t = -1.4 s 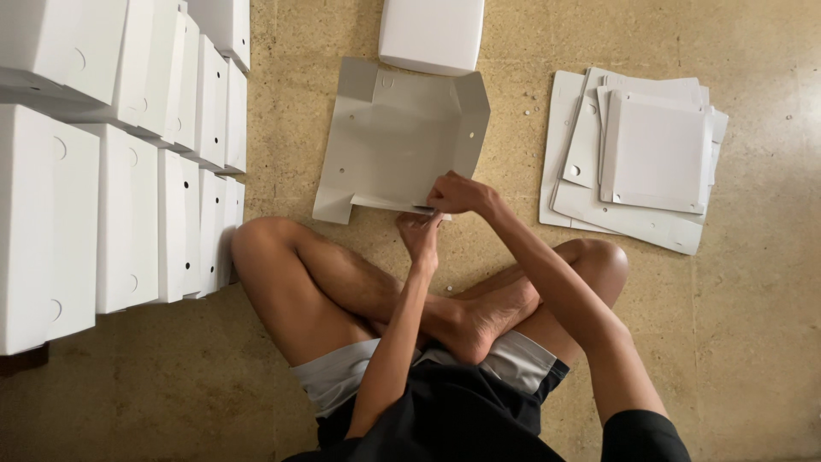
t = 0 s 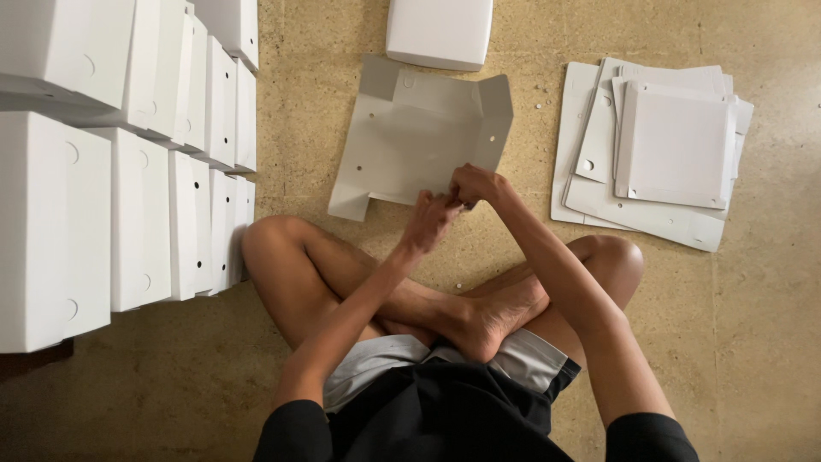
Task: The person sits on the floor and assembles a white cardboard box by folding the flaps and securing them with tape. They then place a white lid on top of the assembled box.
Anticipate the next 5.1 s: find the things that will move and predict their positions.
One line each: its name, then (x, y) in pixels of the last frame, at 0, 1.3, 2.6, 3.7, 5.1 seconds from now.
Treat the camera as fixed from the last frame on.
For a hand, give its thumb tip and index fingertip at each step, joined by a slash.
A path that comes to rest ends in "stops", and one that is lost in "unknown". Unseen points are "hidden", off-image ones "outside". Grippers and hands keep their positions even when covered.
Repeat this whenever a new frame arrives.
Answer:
left hand: (454, 211)/(464, 208) (443, 208)/(423, 209) (453, 206)/(429, 211) (456, 214)/(435, 220) (435, 220)/(436, 220)
right hand: (462, 203)/(455, 205) (437, 227)/(438, 221) (436, 226)/(441, 231) (432, 223)/(445, 231) (444, 226)/(444, 223)

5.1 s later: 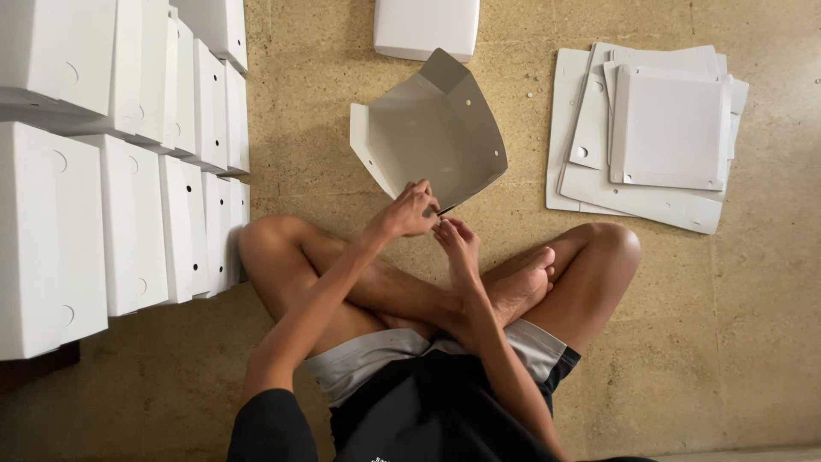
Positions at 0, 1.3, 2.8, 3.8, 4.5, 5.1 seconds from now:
white cardboard box base with grey interior: (427, 136) (437, 203) (427, 189) (419, 194) (418, 202) (420, 203)
left hand: (434, 214)/(435, 214) (512, 258)/(485, 188) (490, 215)/(488, 178) (466, 183)/(460, 143) (488, 230)/(481, 167) (478, 222)/(469, 171)
right hand: (443, 219)/(442, 217) (481, 203)/(481, 198) (498, 206)/(503, 193) (477, 203)/(497, 199) (474, 201)/(483, 193) (467, 203)/(498, 173)

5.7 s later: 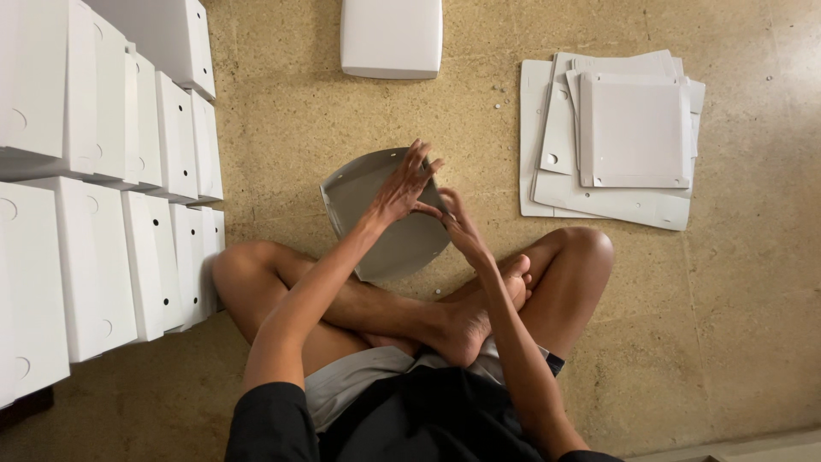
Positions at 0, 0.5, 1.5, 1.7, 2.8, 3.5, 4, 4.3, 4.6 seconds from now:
white cardboard box base with grey interior: (387, 214) (382, 214) (397, 196) (395, 196) (379, 197) stops
left hand: (442, 220)/(441, 163) (407, 192)/(420, 183) (448, 233)/(452, 200) (453, 262)/(465, 216) (427, 235)/(423, 221) (428, 232)/(425, 223) (426, 231)/(427, 226) (425, 237)/(426, 227) (426, 238)/(428, 230)
right hand: (441, 213)/(438, 189) (439, 228)/(427, 196) (456, 226)/(459, 200) (459, 224)/(459, 200) (434, 234)/(440, 224) (428, 233)/(440, 229) (429, 235)/(439, 230) stops

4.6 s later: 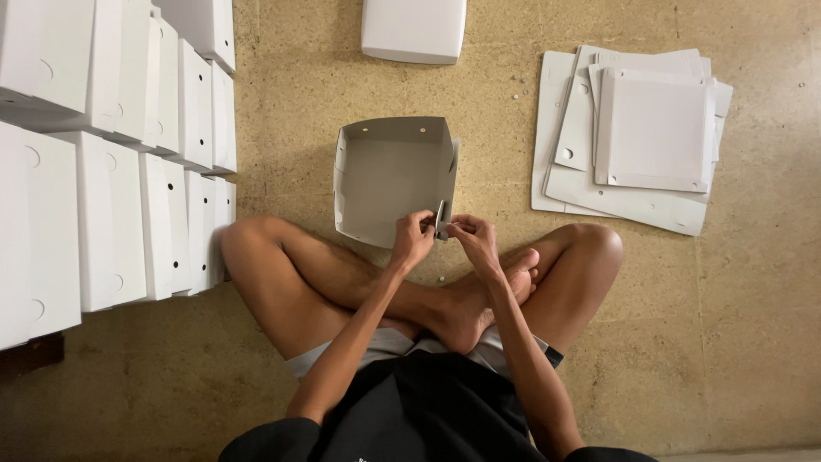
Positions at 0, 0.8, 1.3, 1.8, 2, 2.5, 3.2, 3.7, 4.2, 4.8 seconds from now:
left hand: (434, 226)/(436, 217) (434, 223)/(439, 215) (441, 223)/(439, 214) (437, 225)/(434, 215) (437, 224)/(434, 220) (455, 239)/(442, 218) (443, 166)/(446, 125) (440, 168)/(432, 143) (443, 163)/(444, 157) (450, 168)/(451, 157)
right hand: (441, 227)/(447, 219) (440, 215)/(442, 216) (438, 215)/(441, 212) (436, 215)/(440, 213) (435, 212)/(440, 211) (443, 200)/(454, 195) (460, 162)/(465, 148) (457, 163)/(457, 144) (455, 159)/(455, 141) (453, 158)/(459, 143)

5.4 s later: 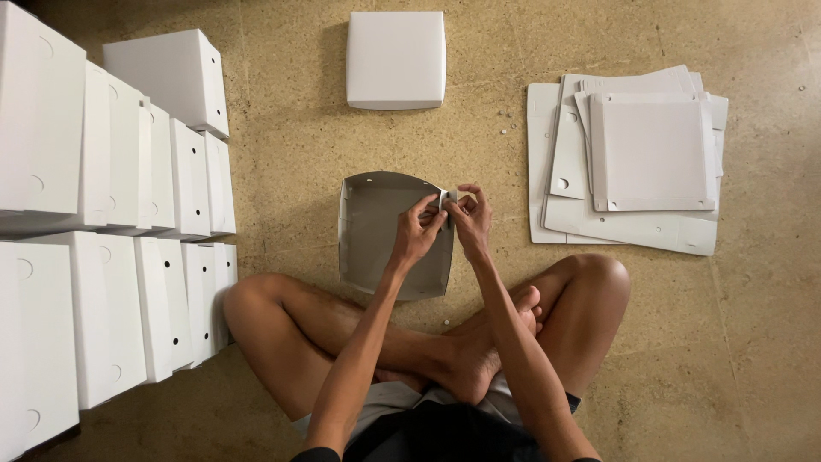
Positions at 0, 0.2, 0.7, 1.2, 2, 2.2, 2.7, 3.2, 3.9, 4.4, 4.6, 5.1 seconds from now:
white cardboard box base with grey interior: (395, 236) (392, 237) (393, 236) (395, 237) (392, 222) (395, 217) (400, 216) (408, 218) stops
left hand: (445, 214)/(438, 197) (434, 205)/(439, 195) (439, 205)/(447, 199) (444, 206)/(453, 201) (454, 239)/(456, 239) (453, 245)/(457, 240) (452, 247)/(454, 239) (459, 247)/(451, 228) (457, 254)/(454, 226) (457, 282)/(455, 262) (455, 278)/(452, 265) (450, 267)/(450, 267)
right hand: (444, 201)/(456, 188) (440, 202)/(451, 201) (450, 209)/(451, 205) (449, 211)/(453, 207) (459, 258)/(456, 245) (459, 260)/(456, 249) (455, 265)/(450, 256) (453, 270)/(445, 262) (454, 267)/(453, 269) (458, 261)/(459, 264) (456, 267)/(458, 268) (460, 269)/(461, 268)

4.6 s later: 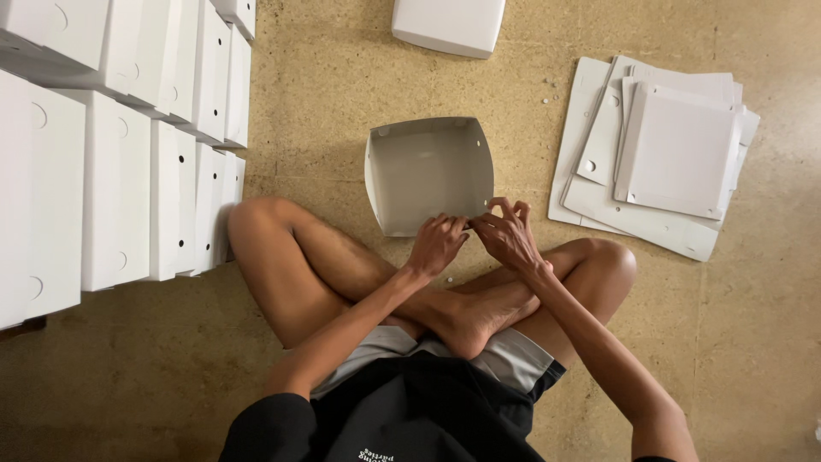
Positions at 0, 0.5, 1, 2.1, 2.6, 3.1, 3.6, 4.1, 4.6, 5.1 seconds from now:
white cardboard box base with grey interior: (427, 176) (431, 170) (438, 170) (458, 175) (458, 175) (458, 175) (458, 175) (458, 175) (458, 175) hidden
white square box lid: (448, 21) (448, 21) (448, 21) (448, 21) (442, 17) (470, 158) (462, 175) (462, 176) stops
left hand: (466, 237)/(466, 223) (466, 225)/(465, 225) (470, 235)/(465, 194) (390, 46)/(365, 35) (404, 41)/(385, 34) (423, 198)/(401, 153) (416, 213)/(398, 172) (440, 143)/(412, 110) (444, 128)/(427, 120) (446, 140)/(418, 128)
right hand: (474, 225)/(476, 226) (476, 228)/(478, 227) (469, 237)/(472, 215) (510, 53)/(524, 55) (483, 44)/(514, 44) (513, 186)/(529, 177) (508, 195)/(513, 194) (502, 149)/(528, 129) (499, 128)/(510, 123) (495, 133)/(509, 128)

